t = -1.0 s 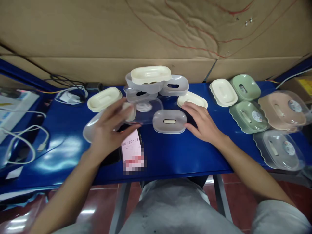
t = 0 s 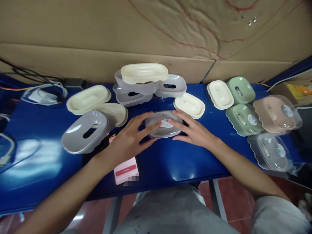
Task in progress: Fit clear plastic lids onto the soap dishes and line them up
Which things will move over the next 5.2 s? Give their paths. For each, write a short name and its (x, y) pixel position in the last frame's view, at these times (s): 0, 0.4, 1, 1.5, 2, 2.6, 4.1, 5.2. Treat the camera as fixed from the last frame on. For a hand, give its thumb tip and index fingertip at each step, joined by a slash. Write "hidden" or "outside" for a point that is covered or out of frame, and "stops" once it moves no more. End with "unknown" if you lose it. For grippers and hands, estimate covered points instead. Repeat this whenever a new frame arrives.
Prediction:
clear plastic lid with sticker: (164, 124) (173, 130) (222, 133) (225, 135) stops
grey soap dish: (164, 126) (173, 132) (220, 134) (224, 137) stops
cream soap dish tray: (189, 105) (189, 105) (189, 105) (189, 105) (172, 122) (172, 122) (172, 122) hidden
grey soap dish: (171, 86) (171, 86) (171, 86) (171, 86) (170, 87) (183, 108) (162, 123) (161, 123)
cream soap dish tray: (144, 72) (144, 72) (144, 72) (144, 72) (144, 72) (157, 81) (191, 94) (191, 94)
grey soap dish: (136, 83) (136, 83) (136, 83) (136, 83) (136, 83) (145, 86) (114, 112) (114, 112)
left hand: (154, 137)/(162, 123) (155, 142)/(165, 128) (156, 144)/(161, 138) (156, 144)/(161, 137) (158, 145)/(166, 133) (156, 142)/(165, 131) (154, 140)/(154, 138) (153, 138)/(153, 137)
right hand: (174, 139)/(167, 120) (182, 143)/(176, 127) (215, 146)/(231, 128) (187, 120)/(187, 109) (172, 103)/(168, 89) (188, 120)/(185, 113) (163, 112)/(157, 104) (140, 90)/(137, 74)

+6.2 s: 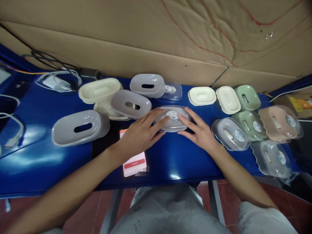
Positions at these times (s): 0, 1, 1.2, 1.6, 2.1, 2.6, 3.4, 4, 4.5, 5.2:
grey soap dish: (173, 120) (256, 129) (254, 132) (257, 135) (257, 135) (257, 135) (262, 177) (249, 159) stops
clear plastic lid with sticker: (173, 118) (258, 126) (256, 130) (259, 133) (259, 133) (259, 133) (264, 175) (252, 158) stops
cream soap dish tray: (228, 99) (228, 99) (228, 99) (228, 99) (222, 89) (176, 123) stops
green soap dish: (248, 98) (248, 98) (248, 98) (248, 98) (248, 98) (248, 98) (248, 98) (248, 98) (245, 94) (180, 120)
left hand: (163, 131)/(170, 118) (165, 134)/(175, 121) (166, 136)/(176, 123) (165, 137)/(174, 127) (165, 136)/(174, 126) (165, 138)/(167, 135) (166, 138)/(169, 134) (166, 139)/(168, 134) (163, 137)/(165, 134) (165, 135)/(173, 127)
right hand: (180, 132)/(177, 115) (243, 139)/(273, 127) (242, 143)/(274, 132) (240, 111)/(244, 109) (219, 95)/(228, 99) (195, 135)/(191, 120) (246, 177)/(272, 161) (264, 147)/(268, 130) (237, 97)/(246, 99) (186, 133)/(180, 127)

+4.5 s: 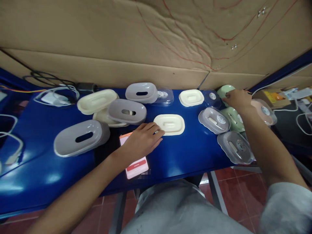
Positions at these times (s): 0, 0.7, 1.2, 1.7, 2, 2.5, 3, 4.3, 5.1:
grey soap dish: (235, 148) (235, 148) (235, 148) (235, 148) (235, 148) (232, 142) (235, 142) (233, 140) (229, 135)
clear plastic lid with sticker: (237, 146) (237, 146) (237, 146) (237, 146) (237, 146) (233, 141) (236, 141) (234, 138) (230, 134)
green soap dish: (226, 92) (173, 119) (170, 123) stops
left hand: (160, 138)/(162, 135) (161, 135)/(168, 127) (160, 135)/(163, 131) stops
right hand: (221, 96)/(229, 96) (180, 131)/(174, 127) (176, 138)/(170, 132) (204, 99)/(205, 96) (210, 100)/(209, 95) (227, 147)/(241, 132) (227, 147)/(238, 140) (227, 147)/(236, 136) (222, 140)/(231, 125)

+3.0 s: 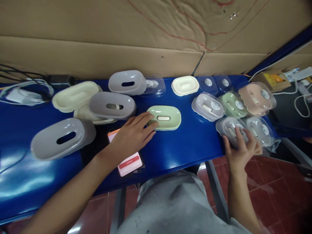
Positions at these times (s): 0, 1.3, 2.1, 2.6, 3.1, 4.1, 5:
grey soap dish: (232, 131) (230, 129) (226, 125) stops
clear plastic lid with sticker: (233, 129) (231, 127) (227, 123) (227, 123) (227, 123) (226, 122) (227, 125)
right hand: (224, 136)/(235, 128) (224, 137)/(233, 125) (218, 130)/(228, 114) (222, 134)/(232, 112) (226, 131)/(227, 116) (218, 131)/(223, 115) (199, 92)/(208, 77)

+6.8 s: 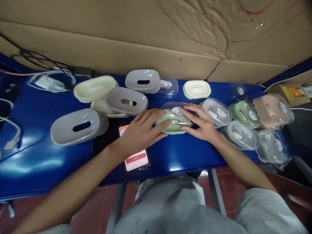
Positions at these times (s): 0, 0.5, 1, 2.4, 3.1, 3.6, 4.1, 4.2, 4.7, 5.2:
left hand: (165, 132)/(170, 122) (165, 131)/(169, 122) (165, 131)/(168, 124) (164, 130)/(165, 126) (162, 128)/(165, 126) (158, 127)/(166, 127) (158, 127)/(164, 128) (159, 126)/(166, 125) stops
right hand: (182, 127)/(182, 107) (179, 133)/(177, 115) (178, 134)/(175, 117) (176, 135)/(174, 117) (176, 136)/(173, 118) (176, 135)/(173, 119) (177, 132)/(170, 120) (177, 132)/(173, 117) (177, 132)/(174, 115) (177, 132)/(173, 114)

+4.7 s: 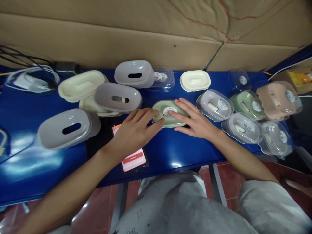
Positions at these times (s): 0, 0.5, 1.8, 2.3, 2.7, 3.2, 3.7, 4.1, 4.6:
clear plastic lid with sticker: (170, 112) (170, 112) (165, 108) (165, 108) (158, 101) stops
grey soap dish: (135, 74) (135, 74) (135, 74) (133, 69) (172, 91) (160, 99) (156, 97) (156, 95) (175, 127)
cream soap dish tray: (195, 81) (195, 81) (195, 81) (195, 81) (195, 81) (195, 81) (190, 78) (190, 124) (184, 137)
left hand: (157, 124)/(163, 120) (157, 124)/(163, 121) (156, 123)/(157, 118) (156, 123)/(157, 118) (156, 119)/(154, 104) (155, 118)/(156, 109) (153, 116)/(154, 108) (151, 121)/(150, 110) (172, 146)/(171, 141)
right hand: (175, 129)/(170, 112) (175, 129)/(169, 110) (167, 87)/(159, 70) (150, 78)/(142, 77) (195, 113)/(183, 102) (194, 87)/(190, 79) (189, 83)/(185, 82) (189, 140)/(173, 131) (193, 153)/(191, 149)

